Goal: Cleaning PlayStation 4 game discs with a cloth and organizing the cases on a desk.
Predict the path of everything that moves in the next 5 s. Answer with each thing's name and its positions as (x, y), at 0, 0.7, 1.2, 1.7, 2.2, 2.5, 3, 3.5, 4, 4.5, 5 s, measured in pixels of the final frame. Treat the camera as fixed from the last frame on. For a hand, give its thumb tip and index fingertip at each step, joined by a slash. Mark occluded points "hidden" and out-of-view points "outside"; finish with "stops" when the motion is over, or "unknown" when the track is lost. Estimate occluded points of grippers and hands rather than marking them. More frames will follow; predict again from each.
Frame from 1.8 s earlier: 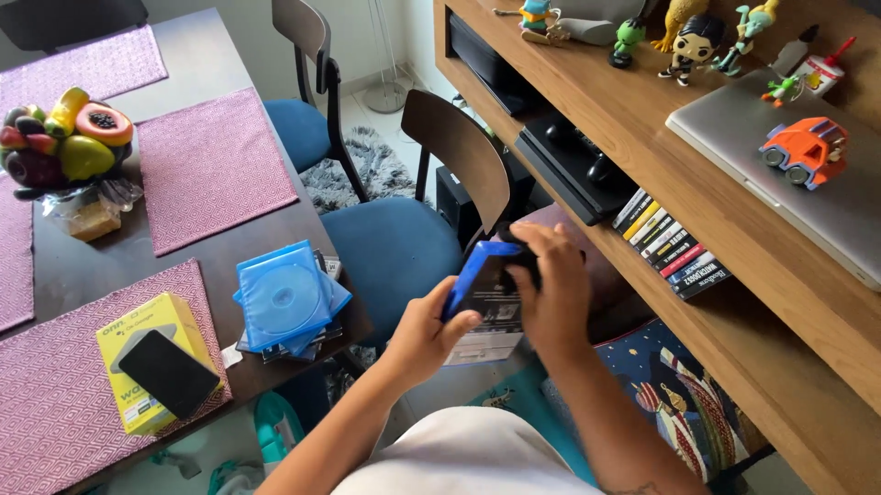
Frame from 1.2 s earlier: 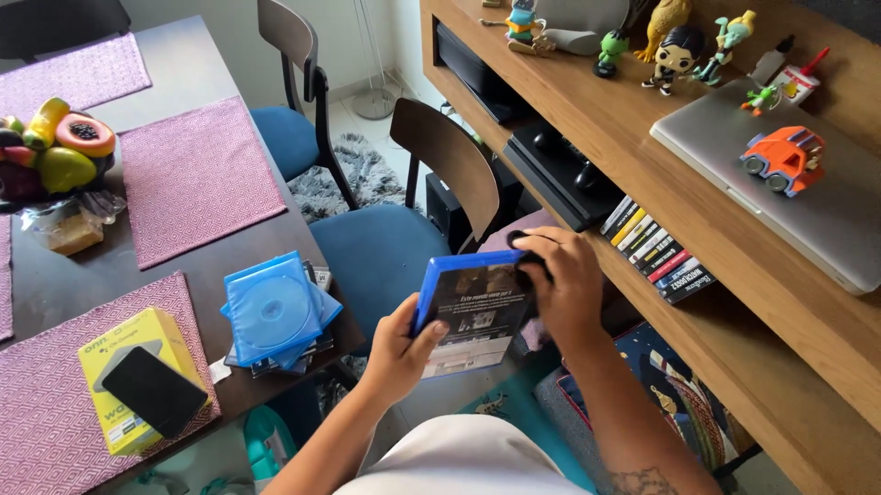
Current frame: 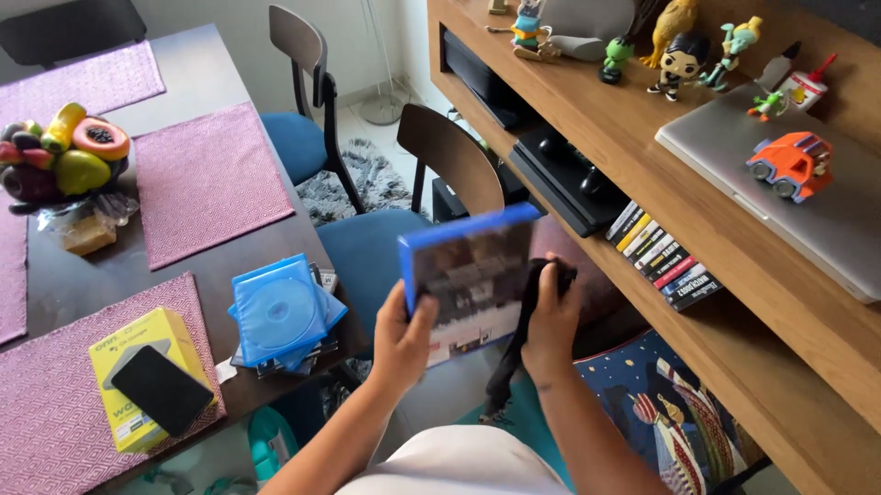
Days Gone PS4 game case: (468, 286) (473, 268) (465, 290) (422, 306) (427, 307) (414, 317) (415, 320) (427, 331) (433, 330) (449, 354) (449, 377)
black cloth: (526, 319) (470, 392) (469, 400) (506, 408) (517, 404) (526, 345) (493, 359) (505, 355) (522, 362) (562, 374) (526, 360)
blue PS4 manual booklet: hidden hidden hidden (455, 317) (454, 322) (440, 329) (444, 335) (427, 324) (432, 322) (433, 349) (447, 387)
left hand: (428, 297)/(435, 298) (501, 339)/(486, 277) (475, 331)/(469, 285) (298, 276)/(333, 268) (388, 319)/(391, 308) (358, 319)/(371, 328) (369, 320)/(376, 320) (377, 335)/(393, 343) (390, 333)/(405, 342) (392, 328)/(415, 325) (419, 311)/(416, 325)
right hand: (541, 262)/(550, 252) (467, 318)/(487, 285) (480, 319)/(478, 298) (509, 303)/(493, 312) (517, 317)/(503, 320) (506, 337)/(534, 299) (470, 365)/(487, 343) (477, 363)/(475, 321) (495, 354)/(498, 338) (545, 315)/(544, 344) (501, 382)/(483, 343)

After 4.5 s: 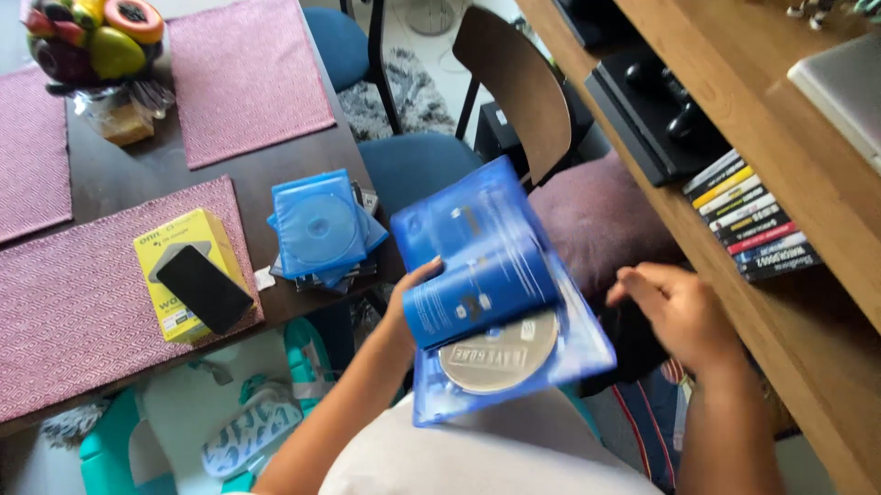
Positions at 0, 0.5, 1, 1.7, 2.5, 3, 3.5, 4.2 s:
Days Gone PS4 game case: (496, 296) (506, 324) (516, 320) (527, 330) (545, 354) (549, 346) (545, 345) (546, 332)
black cloth: (630, 337) (592, 317) (595, 303) (600, 309) hidden hidden (541, 300) (538, 262)
blue PS4 manual booklet: (479, 289) (500, 332) (510, 272) (518, 281) (531, 284) (537, 276) (524, 281) (520, 266)
left hand: (440, 261)/(461, 261) (484, 249)/(477, 264) (435, 236)/(488, 256) (505, 312)/(497, 277) (523, 328)/(515, 287) (528, 312)/(518, 285) (521, 315)/(513, 297) (519, 300)/(509, 280)
right hand: (624, 272)/(613, 302) (559, 335)/(546, 293) (561, 310)/(580, 270) (570, 333)/(587, 249) (520, 333)/(513, 291) (525, 332)/(527, 294) (549, 297)/(529, 285) (553, 263)/(529, 241)

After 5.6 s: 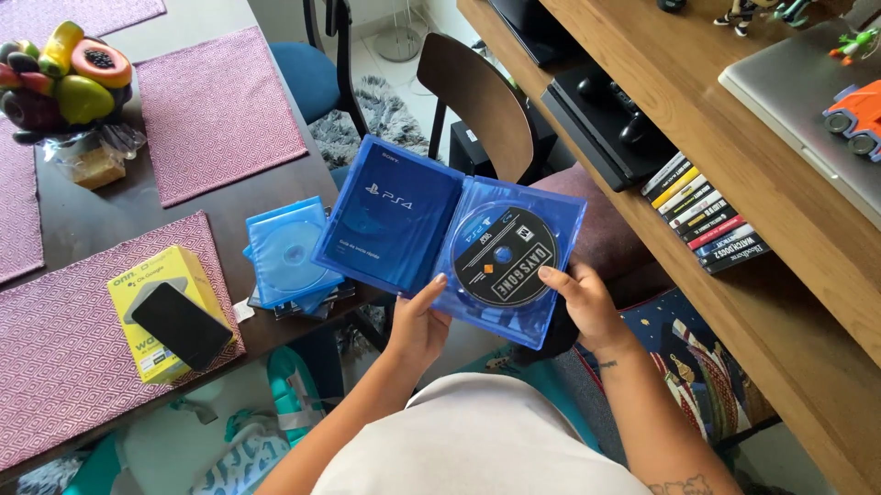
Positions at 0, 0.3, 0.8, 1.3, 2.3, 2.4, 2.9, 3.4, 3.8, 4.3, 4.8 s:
Days Gone PS4 game case: (449, 241) (440, 242) (460, 256) (468, 251) (473, 262) (479, 267) (488, 271) (460, 247) (460, 244) (469, 257) (467, 254)
black cloth: (562, 330) (602, 256) (493, 270) (487, 262) (503, 237) (498, 247) (508, 243) (488, 331) (472, 330) (588, 240) (571, 247)
blue PS4 manual booklet: (392, 217) (388, 229) (412, 235) (422, 226) (435, 233) (435, 237) (447, 234) (407, 233) (404, 230) (417, 235) (418, 232)
left hand: (450, 260)/(438, 246) (449, 277)/(439, 264) (457, 291)/(457, 282) (463, 291)/(461, 278) (468, 294)/(470, 284) (474, 302)/(477, 294) (478, 299)/(479, 294) (443, 287)/(451, 287) (443, 286)/(447, 286) (460, 285)/(469, 285) (456, 283)/(461, 287)
right hand: (532, 268)/(530, 252) (589, 240)/(623, 208) (511, 268)/(495, 248) (505, 262)/(494, 244) (518, 247)/(518, 236) (512, 250)/(511, 243) (527, 241)/(524, 234) (483, 332)/(480, 331) (489, 335)/(490, 334) (580, 240)/(578, 230) (575, 249)/(571, 243)

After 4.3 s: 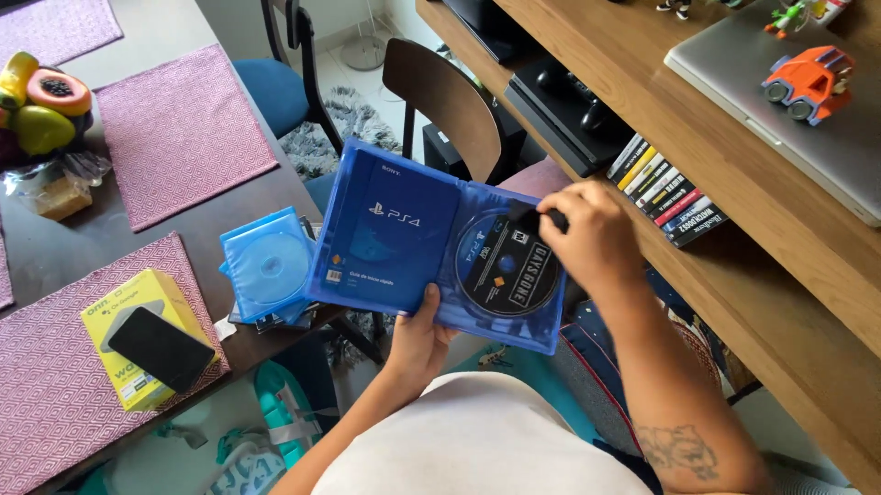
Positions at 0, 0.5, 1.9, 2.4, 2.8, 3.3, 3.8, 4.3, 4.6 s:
Days Gone PS4 game case: (440, 247) (437, 245) (431, 233) (457, 227) (455, 225) (499, 267) (544, 282) (645, 333) (726, 306)
black cloth: (553, 221) (539, 230) (532, 316) (501, 325) (500, 339) (572, 294) (614, 320) (693, 399) (760, 409)
left hand: (434, 276)/(442, 275) (429, 274)/(434, 278) (338, 284)/(437, 255) (432, 277)/(416, 241) (434, 277)/(411, 238) (453, 300)/(437, 234) (497, 277)/(500, 276) (609, 310)/(597, 302) (686, 288)/(672, 284)
right hand: (546, 222)/(543, 213) (542, 231)/(538, 226) (537, 227)/(512, 263) (501, 270)/(500, 292) (476, 269)/(506, 318) (567, 222)/(570, 272) (610, 234)/(618, 290) (709, 321)/(697, 354) (764, 349)/(783, 351)

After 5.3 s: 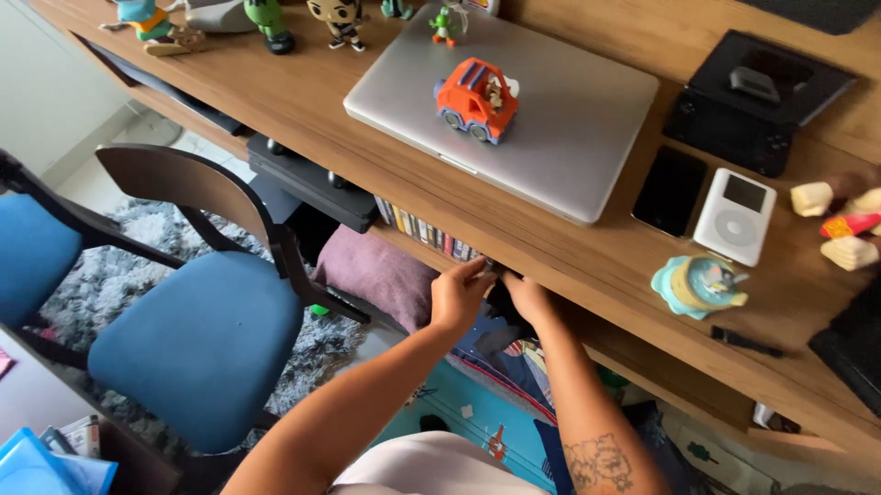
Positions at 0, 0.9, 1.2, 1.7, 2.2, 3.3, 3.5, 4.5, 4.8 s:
black cloth: (507, 308) (470, 377) (398, 394) (210, 462) outside outside outside outside outside
translucent blue disc case: (34, 470) (34, 470) (34, 470) (34, 470) (39, 493) (209, 443) (221, 405) (217, 417) (170, 414)
left hand: (494, 274)/(486, 260) (451, 339)/(445, 324) (395, 370)/(390, 349) (115, 491)/(110, 493) outside outside outside/(166, 492) outside/(150, 486) outside
right hand: (505, 257)/(513, 246) (447, 335)/(450, 311) (387, 360)/(384, 339) (204, 467)/(212, 429) outside outside outside (81, 481)/(42, 429) outside

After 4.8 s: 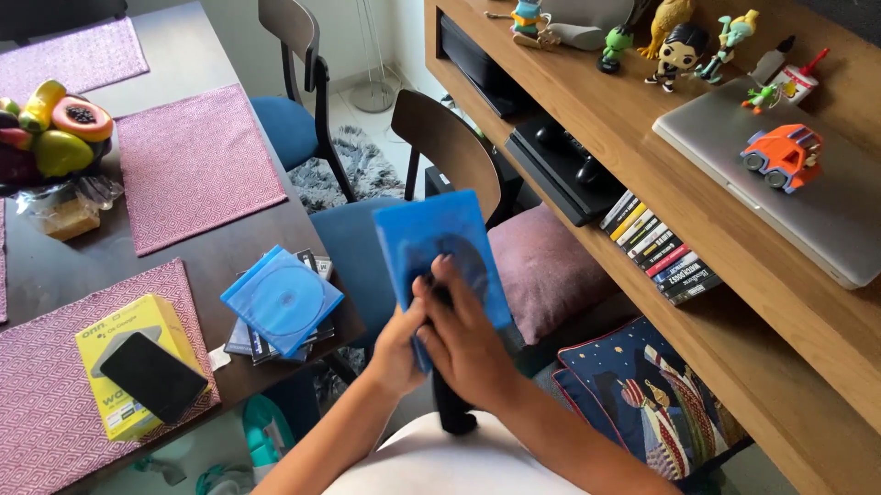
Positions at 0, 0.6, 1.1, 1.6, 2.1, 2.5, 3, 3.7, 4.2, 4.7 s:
black cloth: (449, 351) (446, 348) (515, 316) (486, 346) (493, 315) (450, 299) (475, 279) (512, 298) (459, 280) (448, 298)
translucent blue disc case: (443, 272) (432, 277) (466, 293) (435, 290) (458, 328) (451, 315) (459, 356) (455, 330) (440, 243) (449, 265)
left hand: (429, 300)/(441, 277) (409, 299)/(428, 282) (441, 301)/(435, 278) (427, 286)/(406, 241) (443, 303)/(496, 289) (414, 293)/(452, 279) (446, 317)/(489, 312) (467, 290)/(506, 302) (437, 239)/(460, 238) (431, 251)/(437, 278)
right hand: (428, 320)/(423, 277) (445, 329)/(430, 288) (496, 246)/(509, 238) (460, 326)/(483, 287) (489, 258)/(499, 215) (424, 322)/(439, 256) (440, 276)/(447, 237) (513, 252)/(503, 241) (431, 326)/(441, 258) (443, 373)/(430, 283)

